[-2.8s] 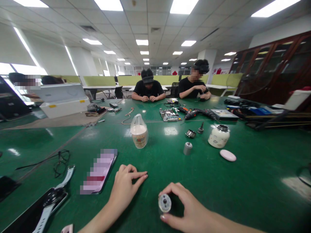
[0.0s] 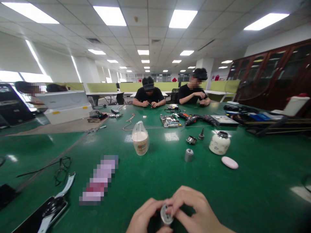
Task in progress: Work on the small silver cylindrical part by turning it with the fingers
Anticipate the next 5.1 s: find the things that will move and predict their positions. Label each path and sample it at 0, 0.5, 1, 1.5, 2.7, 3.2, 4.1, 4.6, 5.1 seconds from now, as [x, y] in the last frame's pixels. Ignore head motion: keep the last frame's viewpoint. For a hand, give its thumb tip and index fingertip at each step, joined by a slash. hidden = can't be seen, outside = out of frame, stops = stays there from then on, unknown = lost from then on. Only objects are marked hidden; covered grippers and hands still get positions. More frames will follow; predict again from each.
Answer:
left hand: outside/[171, 207] [170, 231]/[170, 205] [165, 218]/[171, 211] [149, 189]/[152, 184] [168, 227]/[166, 213] [172, 230]/[167, 215] [170, 230]/[167, 216] unknown
right hand: [168, 207]/[170, 218] outside/[168, 206] outside/[164, 213] outside/[163, 213] [172, 216]/[163, 201] [177, 175]/[175, 174] [166, 211]/[165, 212] outside/[166, 201] outside/[164, 211]

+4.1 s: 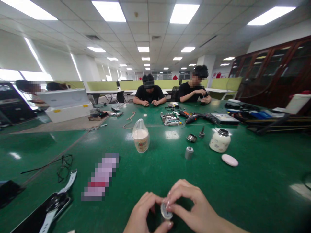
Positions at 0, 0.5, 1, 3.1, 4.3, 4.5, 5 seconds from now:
right hand: [166, 206]/[165, 207] [167, 227]/[166, 196] [164, 231]/[164, 206] [171, 188]/[168, 187] [165, 221]/[165, 197] outside/[165, 194] [165, 227]/[163, 207]

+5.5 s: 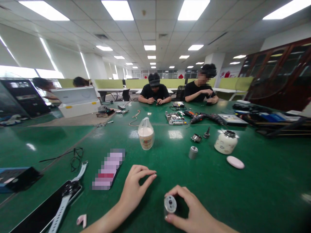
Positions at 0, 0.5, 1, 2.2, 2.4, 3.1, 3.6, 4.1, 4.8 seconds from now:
left hand: [155, 177]/[157, 176] [170, 205]/[175, 201] [169, 207]/[176, 204] [172, 217]/[172, 189] [169, 216]/[169, 188] [169, 217]/[169, 189] [170, 217]/[170, 190] [173, 224]/[169, 191] [160, 183]/[163, 181]
right hand: [168, 219]/[167, 202] [168, 218]/[167, 204] [179, 211]/[172, 194] [177, 215]/[170, 191] [174, 204]/[170, 197] [184, 169]/[182, 165] [175, 188]/[173, 186] [172, 201]/[174, 195] [169, 221]/[167, 201]

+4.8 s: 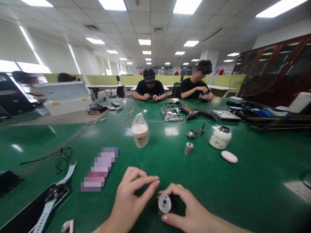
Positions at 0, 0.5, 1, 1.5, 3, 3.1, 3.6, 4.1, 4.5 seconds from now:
left hand: [154, 183]/[158, 179] [147, 174]/[148, 170] [165, 203]/[170, 196] [167, 216]/[163, 183] [167, 218]/[162, 186] [167, 218]/[162, 186] [167, 218]/[162, 186] [164, 205]/[165, 197] [148, 167]/[149, 167]
right hand: [164, 221]/[162, 201] [165, 221]/[161, 198] [166, 222]/[161, 201] [169, 204]/[160, 199] [165, 195]/[177, 205] [164, 199]/[176, 211] [161, 202]/[172, 209] [166, 220]/[162, 192] [164, 219]/[163, 199]

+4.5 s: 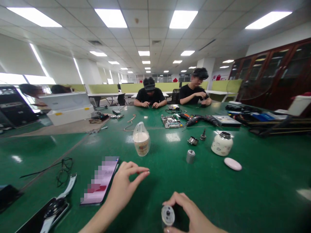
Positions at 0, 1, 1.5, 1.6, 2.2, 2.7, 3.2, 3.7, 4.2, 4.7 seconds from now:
left hand: [150, 178]/[151, 178] [168, 222]/[170, 200] [176, 231]/[171, 215] [176, 232]/[171, 216] [175, 230]/[172, 212] outside/[171, 214] [173, 228]/[169, 211] [165, 218]/[172, 214] [151, 183]/[154, 179] [153, 188]/[155, 186]
right hand: outside/[166, 213] [173, 229]/[166, 205] [167, 216]/[164, 215] [167, 219]/[165, 215] [181, 176]/[181, 177] [169, 212]/[167, 213] [173, 221]/[171, 218] outside/[165, 218] outside/[164, 215] outside/[164, 215]

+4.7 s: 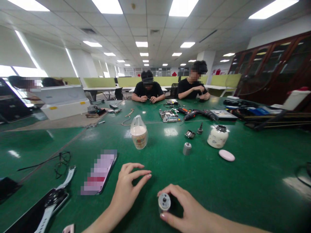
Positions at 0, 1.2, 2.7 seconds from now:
left hand: [150, 177]/[152, 175] [161, 211]/[161, 186] [145, 129]/[136, 108]
right hand: [165, 218]/[160, 200] [165, 204]/[160, 198] [178, 162]/[177, 163]

